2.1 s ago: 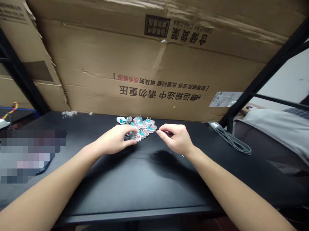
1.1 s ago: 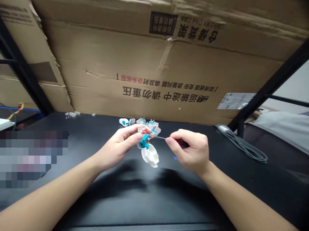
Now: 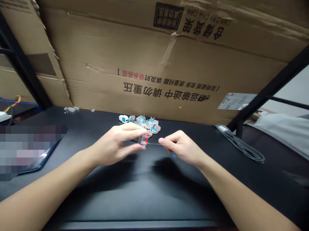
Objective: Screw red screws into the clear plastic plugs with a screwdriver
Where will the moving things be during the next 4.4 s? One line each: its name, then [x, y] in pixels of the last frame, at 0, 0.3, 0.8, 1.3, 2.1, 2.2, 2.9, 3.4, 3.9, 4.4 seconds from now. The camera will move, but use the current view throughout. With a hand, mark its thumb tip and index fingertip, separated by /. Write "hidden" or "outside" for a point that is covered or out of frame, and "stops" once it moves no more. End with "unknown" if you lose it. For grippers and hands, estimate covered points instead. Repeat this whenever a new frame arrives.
red-handled screwdriver: [161, 144] [164, 137] [169, 133] [169, 132] [169, 134] [166, 134] [168, 132] [166, 134] [172, 133] [173, 132]
clear and teal plastic plug: [142, 140] [144, 143] [141, 138] [141, 137] [142, 133] [142, 134] [145, 135] [144, 138] [145, 136] [143, 136]
small red clamp with screws: [146, 139] [146, 133] [142, 130] [142, 129] [142, 128] [142, 128] [143, 131] [145, 132] [144, 131] [143, 130]
left hand: [145, 145]/[152, 135] [150, 137]/[153, 141] [145, 134]/[149, 134] [145, 133]/[150, 129] [144, 136]/[146, 125] [143, 136]/[146, 125] [145, 139]/[148, 127] [146, 138]/[150, 133] [144, 137]/[148, 126] [144, 136]/[148, 126]
right hand: [158, 139]/[173, 154] [162, 137]/[172, 147] [170, 126]/[168, 125] [170, 129]/[171, 120] [168, 136]/[169, 127] [168, 134]/[166, 134] [169, 133]/[168, 136] [165, 133]/[167, 143] [175, 125]/[169, 125] [177, 128]/[177, 121]

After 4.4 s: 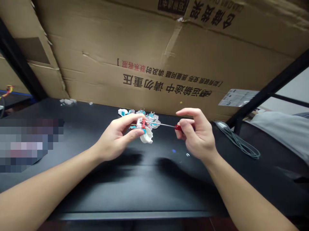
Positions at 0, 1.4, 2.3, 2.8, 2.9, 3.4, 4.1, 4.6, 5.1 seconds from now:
red-handled screwdriver: [174, 126] [163, 133] [164, 131] [159, 133] [164, 126] [166, 124] [166, 130] [169, 131] [162, 135]
clear and teal plastic plug: [144, 130] [149, 135] [108, 134] [89, 134] stops
clear and teal plastic plug: hidden hidden [146, 128] [146, 128] [146, 128] [146, 127] [135, 125] [147, 129] [140, 133]
small red clamp with screws: [143, 123] [152, 136] [156, 147] stops
left hand: [145, 130]/[149, 120] [150, 143]/[155, 132] unknown
right hand: [179, 122]/[179, 115] [151, 134]/[154, 143] [160, 131]/[157, 134] [152, 132]/[149, 125] [158, 125]/[154, 123] [164, 122]/[159, 127] [162, 128]/[165, 138] [164, 129]/[165, 138] [158, 133]/[169, 148]

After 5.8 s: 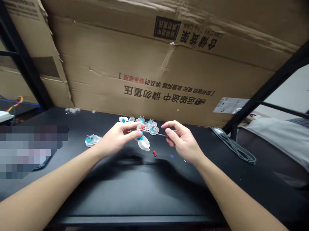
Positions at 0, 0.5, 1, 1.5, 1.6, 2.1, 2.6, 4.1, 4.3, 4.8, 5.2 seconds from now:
red-handled screwdriver: [166, 135] [170, 135] [170, 134] [166, 135] [168, 133] [168, 133] [168, 134] [171, 133] [171, 132] [173, 133] [167, 134]
clear and teal plastic plug: [142, 137] [143, 137] [143, 133] [144, 134] [144, 134] [147, 138] [146, 145] [144, 137] stops
small red clamp with screws: [141, 128] [143, 130] [142, 129] [143, 130] [143, 130] [146, 133] [146, 132] [145, 131] [144, 130] [145, 133] [148, 135]
left hand: [144, 133]/[147, 133] [146, 135]/[149, 132] [144, 137]/[147, 127] [145, 139]/[148, 128] [146, 139]/[148, 128] [148, 142]/[151, 132] [148, 135]/[152, 138] [145, 137]/[149, 129] [145, 137]/[148, 128] [145, 141]/[149, 130] [147, 142]/[151, 130]
right hand: [165, 129]/[163, 128] [170, 130]/[172, 124] [169, 136]/[175, 123] [166, 136]/[164, 136] [167, 134]/[166, 135] [167, 135]/[163, 134] [167, 134]/[167, 138] [173, 133]/[177, 123] [169, 135]/[177, 123] [169, 136]/[180, 124] [163, 136]/[161, 138]

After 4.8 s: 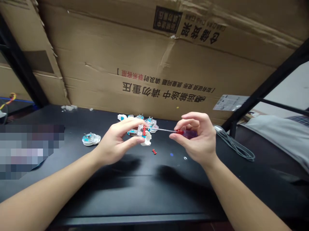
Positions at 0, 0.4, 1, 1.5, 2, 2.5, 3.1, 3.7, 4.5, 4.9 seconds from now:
red-handled screwdriver: [174, 131] [167, 132] [163, 137] [161, 138] [162, 145] [161, 136] [158, 135] [159, 138] [166, 137] [165, 136]
clear and teal plastic plug: hidden [149, 134] [154, 143] [154, 144] [153, 140] [112, 137] [108, 135] [103, 132] stops
clear and teal plastic plug: hidden hidden hidden hidden hidden [133, 129] [129, 130] [129, 134] [147, 134] [145, 134]
small red clamp with screws: [144, 130] [147, 133] [152, 143] [153, 145] stops
left hand: [145, 139]/[149, 127] [147, 140]/[151, 127] [149, 148]/[156, 137] [149, 149]/[156, 139] [150, 145]/[150, 135] [116, 137]/[118, 131] [130, 133]/[132, 126] [134, 137]/[134, 134] [147, 135]/[150, 125] [146, 136]/[150, 126]
right hand: [169, 134]/[180, 121] [163, 134]/[160, 136] [152, 140]/[154, 146] [151, 144]/[154, 150] [153, 145]/[154, 150] [156, 138]/[154, 143] [156, 135]/[154, 142] [155, 137]/[158, 145] [164, 135]/[165, 145] [163, 134]/[165, 145]

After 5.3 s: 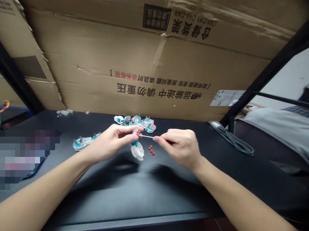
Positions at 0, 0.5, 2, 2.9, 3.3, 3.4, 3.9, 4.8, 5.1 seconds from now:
red-handled screwdriver: [157, 139] [157, 139] [163, 134] [165, 129] [165, 131] [164, 130] [164, 133] [164, 131] [161, 139]
clear and teal plastic plug: [136, 144] [136, 141] [134, 137] [135, 132] [135, 133] [135, 133] [136, 134] [139, 137] [137, 141]
small red clamp with screws: [138, 133] [139, 133] [136, 129] [133, 125] [135, 126] [134, 126] [136, 128] [139, 131] [141, 140]
left hand: [141, 136]/[145, 136] [142, 140]/[141, 142] [139, 137]/[141, 138] [137, 133]/[140, 126] [138, 133]/[140, 125] [138, 133]/[140, 126] [139, 135]/[140, 127] [142, 139]/[143, 132] [140, 148]/[144, 140]
right hand: [154, 137]/[160, 147] [154, 136]/[162, 150] [166, 131]/[166, 122] [167, 132]/[172, 118] [167, 130]/[171, 118] [166, 131]/[172, 119] [163, 135]/[162, 130] [163, 132]/[160, 133] [157, 136]/[161, 147]

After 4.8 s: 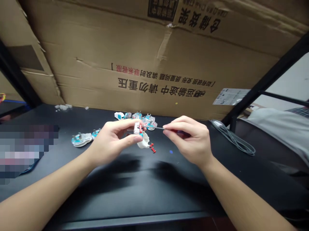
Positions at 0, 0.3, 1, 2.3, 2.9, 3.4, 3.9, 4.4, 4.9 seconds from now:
red-handled screwdriver: [168, 129] [164, 137] [172, 128] [170, 129] [165, 132] [160, 138] [158, 136] stops
clear and teal plastic plug: [141, 135] [139, 138] [140, 134] [139, 132] [144, 138] [143, 145] [114, 139] hidden hidden
small red clamp with screws: [141, 128] [143, 138] [139, 128] [139, 127] [149, 138] [152, 137] [147, 145] stops
left hand: [144, 136]/[145, 130] [142, 145]/[146, 137] [143, 136]/[145, 127] [142, 136]/[143, 126] [149, 147]/[153, 131] [151, 146]/[151, 140] [120, 140]/[118, 139] [119, 133]/[121, 119] [118, 128]/[121, 122]
right hand: [166, 130]/[162, 130] [159, 134]/[163, 145] [176, 124]/[176, 117] [167, 132]/[172, 119] [153, 136]/[152, 141] [151, 139]/[151, 143] [154, 137]/[154, 142] [153, 136]/[151, 141] [154, 135]/[151, 141]

